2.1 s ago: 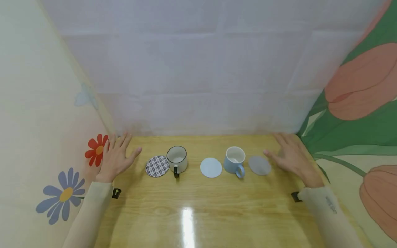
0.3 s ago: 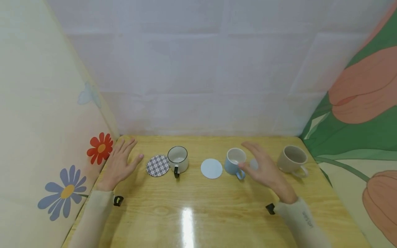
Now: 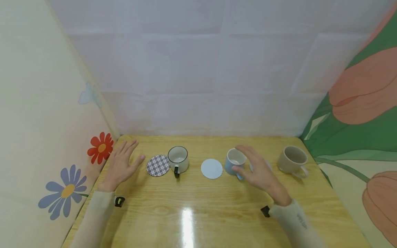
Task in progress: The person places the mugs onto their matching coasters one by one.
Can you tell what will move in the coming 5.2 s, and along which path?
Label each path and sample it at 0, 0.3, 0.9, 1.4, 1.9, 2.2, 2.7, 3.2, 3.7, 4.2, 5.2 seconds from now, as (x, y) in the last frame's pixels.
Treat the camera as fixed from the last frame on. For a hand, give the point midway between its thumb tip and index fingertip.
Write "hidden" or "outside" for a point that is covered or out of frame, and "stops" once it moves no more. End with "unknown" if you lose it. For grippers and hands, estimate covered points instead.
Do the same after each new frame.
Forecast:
left hand: (142, 151) (143, 152) (147, 155) (149, 156) (151, 159) (153, 161) (154, 164) (154, 167) stops
right hand: (238, 159) (231, 161) (224, 165) (217, 167) (210, 170) (206, 173) (199, 178) (193, 180) (190, 179) (187, 180) (178, 180)

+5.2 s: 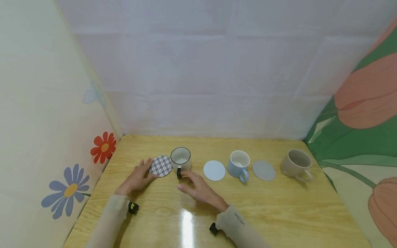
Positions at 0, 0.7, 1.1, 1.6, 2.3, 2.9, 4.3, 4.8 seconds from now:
right hand: (180, 181) (176, 180) (177, 178) (177, 177) (177, 177) (178, 175) (176, 174) (175, 174)

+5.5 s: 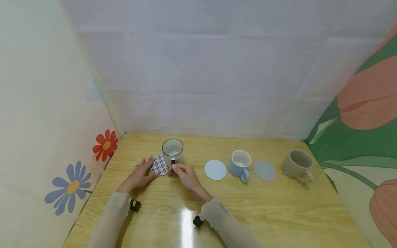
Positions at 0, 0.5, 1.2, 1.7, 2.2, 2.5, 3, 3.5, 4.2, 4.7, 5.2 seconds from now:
white mug with black rim and handle: (173, 152) (171, 151) (168, 150) (165, 151) (163, 152) (163, 152) (163, 153) (161, 155) stops
right hand: (172, 170) (170, 169) (168, 168) (166, 168) (165, 169) (165, 169) (165, 171) (163, 172) stops

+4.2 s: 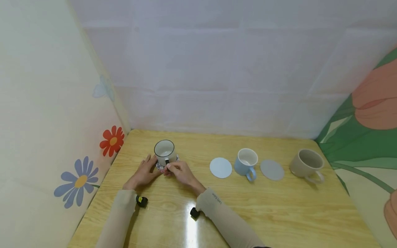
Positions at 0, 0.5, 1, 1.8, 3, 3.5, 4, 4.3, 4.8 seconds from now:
left hand: (164, 163) (164, 163) (164, 162) (164, 163) (157, 161) (155, 159) (154, 158) (154, 157) (160, 155)
right hand: (167, 170) (166, 171) (167, 170) (166, 170) (174, 172) (183, 171) (192, 170) (199, 167) (211, 163)

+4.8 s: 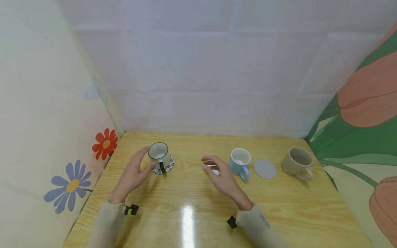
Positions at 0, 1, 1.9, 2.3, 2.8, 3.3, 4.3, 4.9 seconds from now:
left hand: (154, 156) (165, 157) (185, 155) (191, 155) (198, 155) (202, 156) (210, 159) (213, 162)
right hand: (205, 163) (225, 161) (243, 159) (249, 158) (251, 159) (255, 161) (254, 165) (251, 169)

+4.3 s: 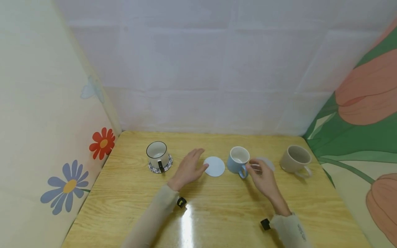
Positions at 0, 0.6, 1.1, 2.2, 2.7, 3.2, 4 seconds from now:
left hand: (209, 158) (212, 161) (213, 165) (212, 168) unknown
right hand: (253, 164) (250, 168) (246, 171) (247, 173) (246, 174) (246, 172) (243, 171)

